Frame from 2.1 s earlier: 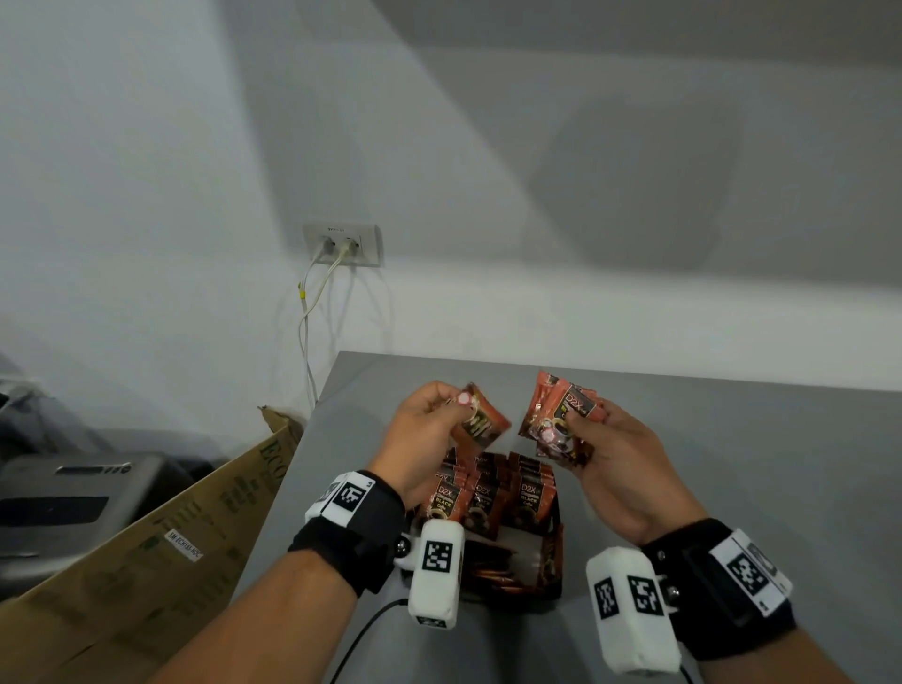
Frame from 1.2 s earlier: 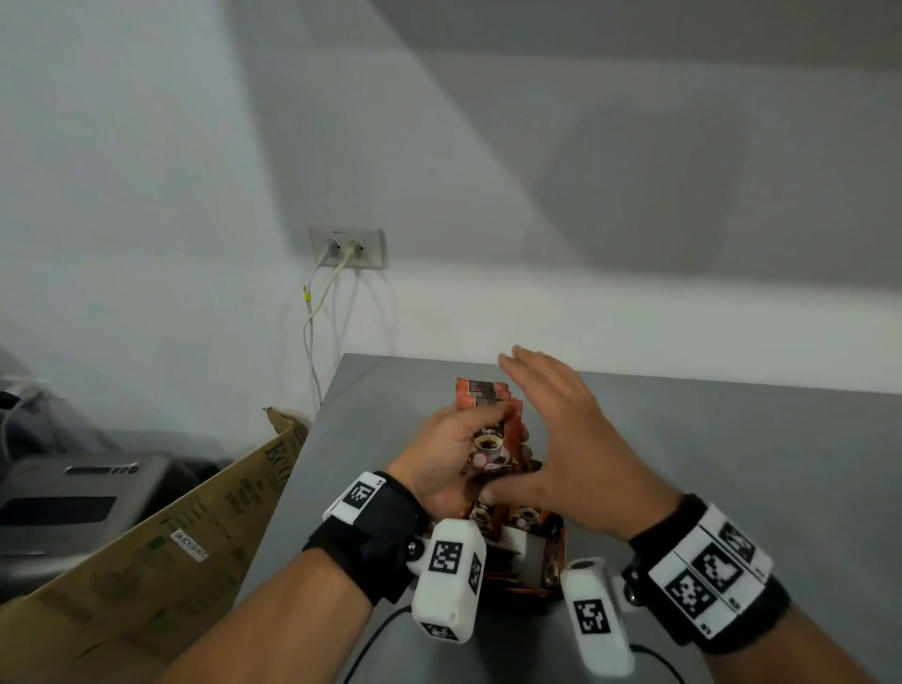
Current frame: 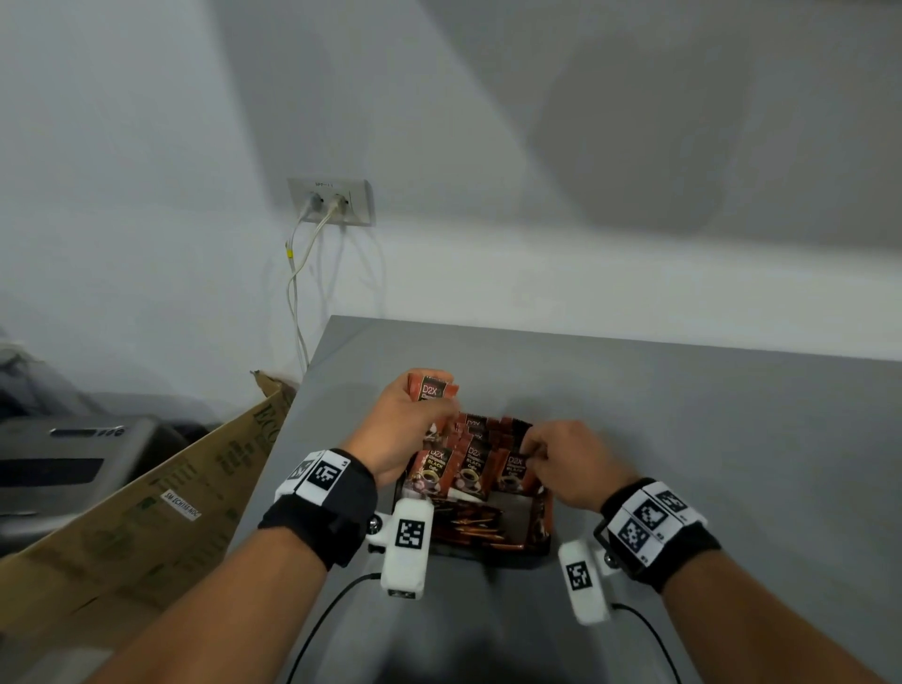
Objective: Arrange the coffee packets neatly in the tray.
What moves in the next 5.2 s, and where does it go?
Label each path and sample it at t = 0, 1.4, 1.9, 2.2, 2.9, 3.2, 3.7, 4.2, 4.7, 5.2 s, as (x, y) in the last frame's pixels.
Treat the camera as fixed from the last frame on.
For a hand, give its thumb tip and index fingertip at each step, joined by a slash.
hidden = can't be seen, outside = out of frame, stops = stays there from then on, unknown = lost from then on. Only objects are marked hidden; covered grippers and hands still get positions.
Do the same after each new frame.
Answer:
bunch of red coffee packets: (430, 392) (419, 414) (433, 423) (461, 409) (404, 420) (404, 414) (371, 402) (381, 414) (454, 403) hidden
left hand: (456, 405)/(454, 381) (445, 421)/(441, 402) (444, 433)/(453, 405) (483, 434)/(476, 402) (421, 440)/(422, 420) (418, 435)/(427, 415) (400, 407)/(394, 392) (397, 433)/(403, 415) (453, 421)/(450, 402) (434, 444)/(443, 432)
right hand: (535, 458)/(520, 462) (532, 462)/(513, 459) (523, 442)/(515, 431) (481, 415)/(473, 397) (503, 457)/(496, 466) (487, 449)/(489, 448) (465, 422)/(453, 422) (449, 456)/(438, 458) (461, 407)/(450, 396) (487, 469)/(480, 471)

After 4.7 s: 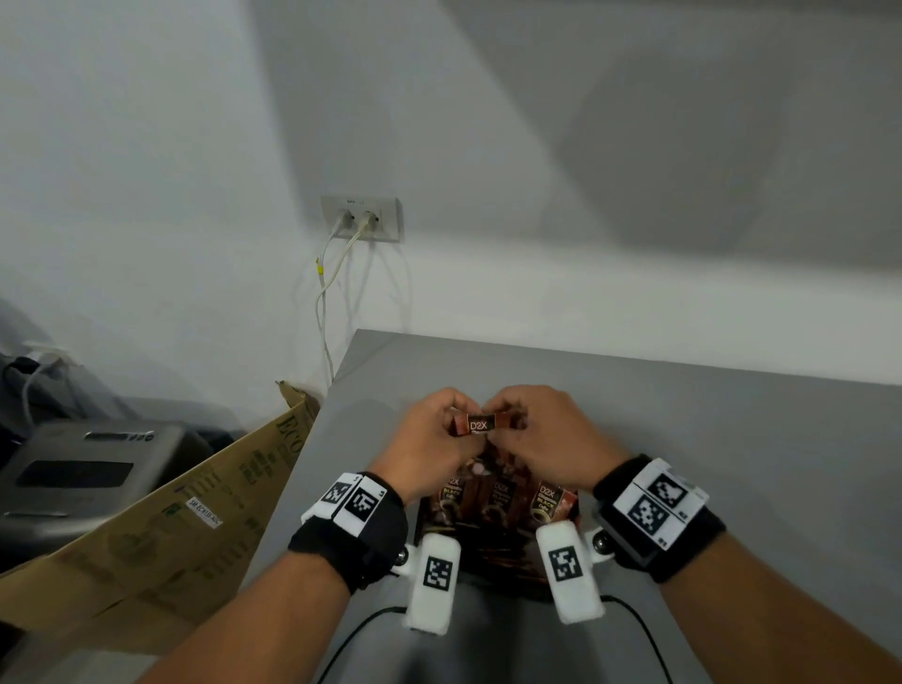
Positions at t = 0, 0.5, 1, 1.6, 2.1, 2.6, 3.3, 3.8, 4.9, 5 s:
red coffee packet: hidden hidden hidden (572, 524) (586, 538) (512, 462) hidden hidden hidden hidden
stack of red and orange coffee packets: (493, 554) (493, 554) (493, 554) (493, 554) (493, 554) hidden hidden hidden (499, 472) (498, 471)
left hand: (481, 444)/(478, 424) (461, 467)/(470, 455) (462, 501)/(490, 489) (494, 483)/(510, 493) (487, 487)/(509, 498) (528, 482)/(518, 450) (448, 481)/(463, 464) (448, 515)/(464, 491) (510, 460)/(533, 454) (510, 457)/(536, 447)
right hand: (490, 431)/(479, 419) (514, 495)/(507, 496) (570, 519)/(594, 506) (571, 514)/(590, 522) (586, 514)/(592, 498) (537, 472)/(534, 466) (484, 542)/(478, 511) (489, 525)/(479, 523) (503, 449)/(496, 424) (505, 440)/(497, 410)

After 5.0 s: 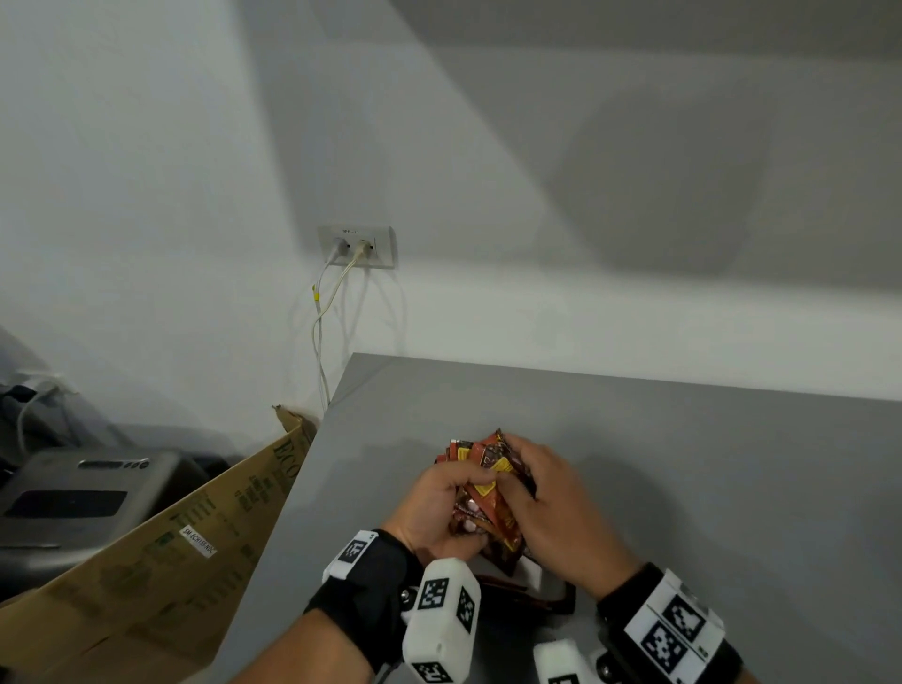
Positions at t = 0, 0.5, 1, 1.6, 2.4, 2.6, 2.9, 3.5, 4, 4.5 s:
stack of red and orange coffee packets: (488, 495) (495, 498) (496, 496) (496, 485) (498, 469) (477, 470) (478, 458) (489, 455) (505, 466) (505, 434)
small bunch of red coffee packets: hidden hidden hidden hidden hidden (548, 428) (541, 439) (541, 447) (588, 472) (559, 490)
left hand: (502, 480)/(528, 470) (496, 476)/(523, 462) (520, 474)/(530, 448) (521, 474)/(531, 451) (518, 455)/(517, 421) (486, 456)/(503, 420) (501, 458)/(496, 412) (516, 435)/(505, 425) (524, 454)/(513, 423) (531, 436)/(527, 428)
right hand: (497, 463)/(489, 433) (477, 548)/(469, 457) (476, 547)/(485, 453) (489, 541)/(469, 422) (512, 474)/(509, 422) (554, 442)/(550, 434) (549, 455)/(553, 449) (518, 466)/(542, 439) (594, 472)/(587, 416) (542, 493)/(544, 482)

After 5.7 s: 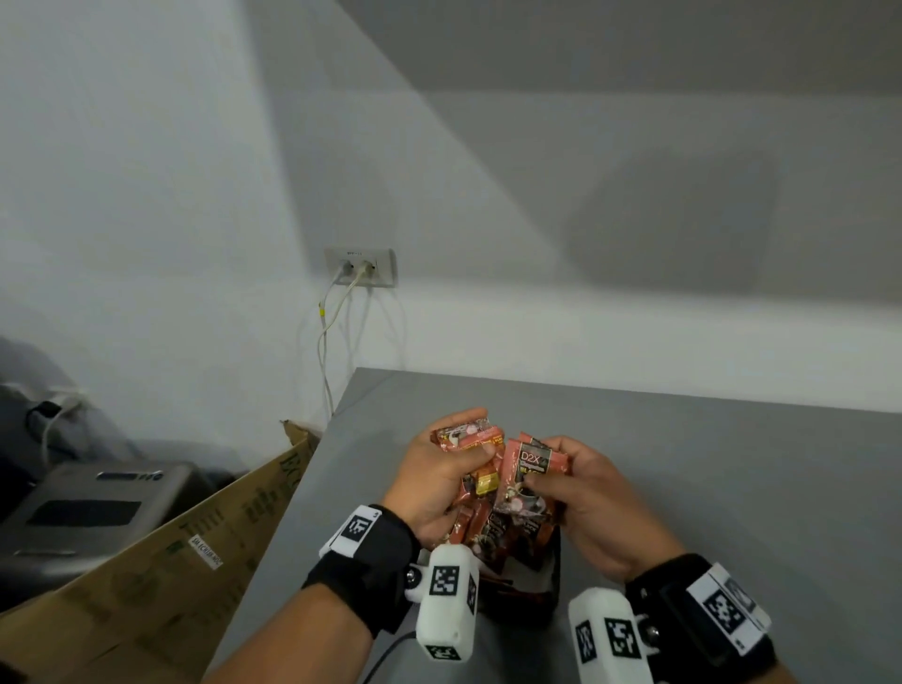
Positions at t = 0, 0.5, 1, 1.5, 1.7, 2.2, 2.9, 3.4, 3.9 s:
stack of red and orange coffee packets: (471, 456) (467, 449) (478, 443) (472, 455) (466, 437) (476, 431) (485, 466) (474, 463) (475, 433)
small bunch of red coffee packets: (530, 475) (537, 454) (545, 447) (543, 450) (527, 465) (543, 449) (551, 453) (527, 460) (540, 451)
left hand: (493, 457)/(488, 417) (488, 445)/(489, 413) (496, 447)/(481, 414) (490, 451)/(488, 415) (495, 447)/(482, 407) (496, 448)/(478, 414) (508, 477)/(497, 436) (486, 440)/(494, 432) (484, 438)/(472, 412)
right hand: (524, 481)/(519, 455) (528, 454)/(511, 436) (536, 455)/(533, 414) (536, 455)/(529, 427) (519, 473)/(515, 446) (533, 453)/(527, 425) (541, 458)/(537, 433) (520, 466)/(512, 435) (532, 456)/(517, 423)

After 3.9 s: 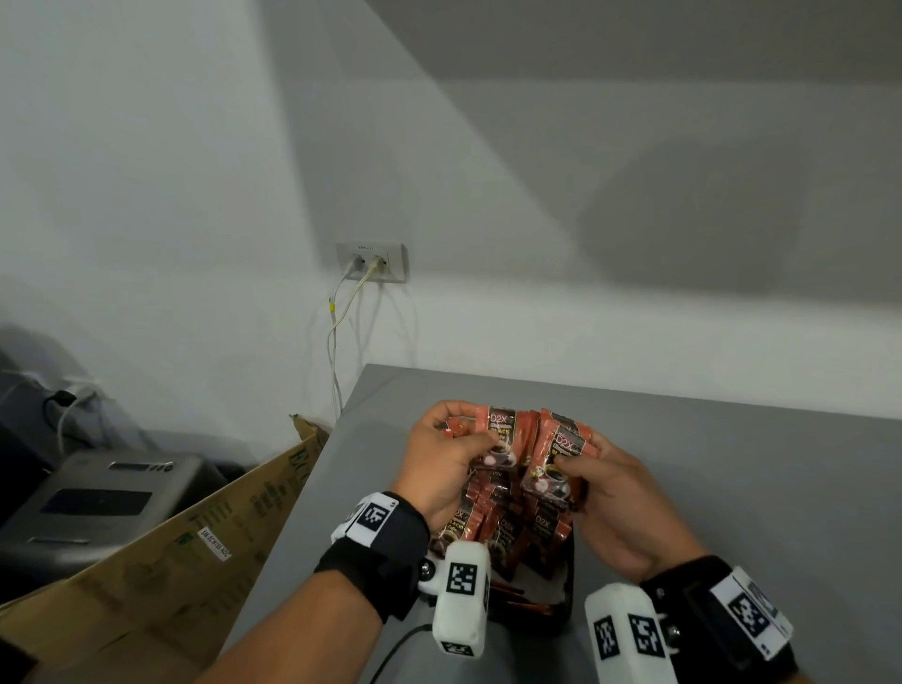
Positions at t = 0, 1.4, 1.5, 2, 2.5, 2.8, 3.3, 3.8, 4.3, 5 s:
stack of red and orange coffee packets: (488, 437) (499, 482) (500, 488) (502, 455) (448, 467) (460, 477) (459, 482) (478, 485) (449, 470) (487, 481)
left hand: (497, 442)/(484, 415) (523, 467)/(534, 453) (517, 476)/(528, 462) (512, 474)/(521, 418) (468, 468)/(467, 434) (478, 483)/(482, 453) (489, 484)/(487, 457) (484, 501)/(489, 460) (474, 478)/(471, 453) (503, 510)/(500, 465)
right hand: (548, 464)/(532, 428) (485, 550)/(480, 413) (490, 528)/(477, 424) (489, 479)/(495, 386) (572, 512)/(566, 508) (564, 548)/(548, 550) (539, 548)/(529, 526) (537, 498)/(538, 476) (561, 537)/(549, 533) (524, 495)/(521, 463)

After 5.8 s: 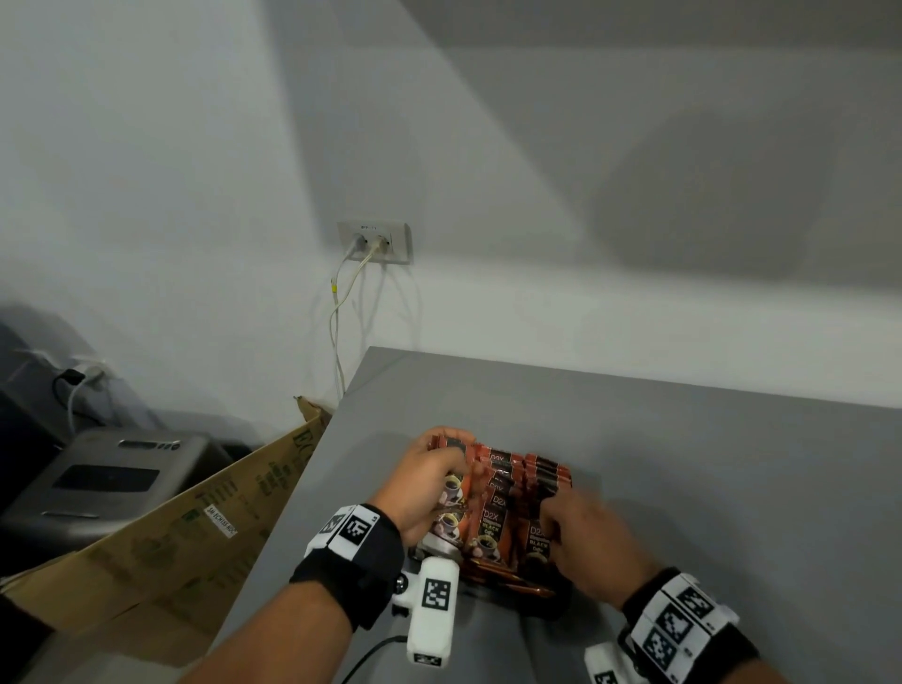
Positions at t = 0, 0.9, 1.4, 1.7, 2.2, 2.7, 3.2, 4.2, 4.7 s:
stack of red and orange coffee packets: (451, 465) (395, 441) (407, 467) (432, 459) (397, 451) (424, 466) (425, 458) hidden hidden
red coffee packet: hidden hidden hidden hidden hidden hidden hidden (545, 486) (552, 528)
left hand: (463, 476)/(478, 444) (419, 436)/(414, 421) (411, 475)/(428, 445) (449, 474)/(449, 448) (418, 459)/(418, 437) (443, 488)/(435, 452) (444, 476)/(451, 454) (473, 486)/(481, 470) (489, 533)/(506, 527)
right hand: (556, 535)/(548, 538) (492, 481)/(477, 487) (469, 490)/(464, 495) (461, 456)/(452, 449) (466, 499)/(454, 501) (455, 472)/(449, 466) (521, 506)/(506, 500) (574, 484)/(570, 489) (576, 520)/(567, 525)

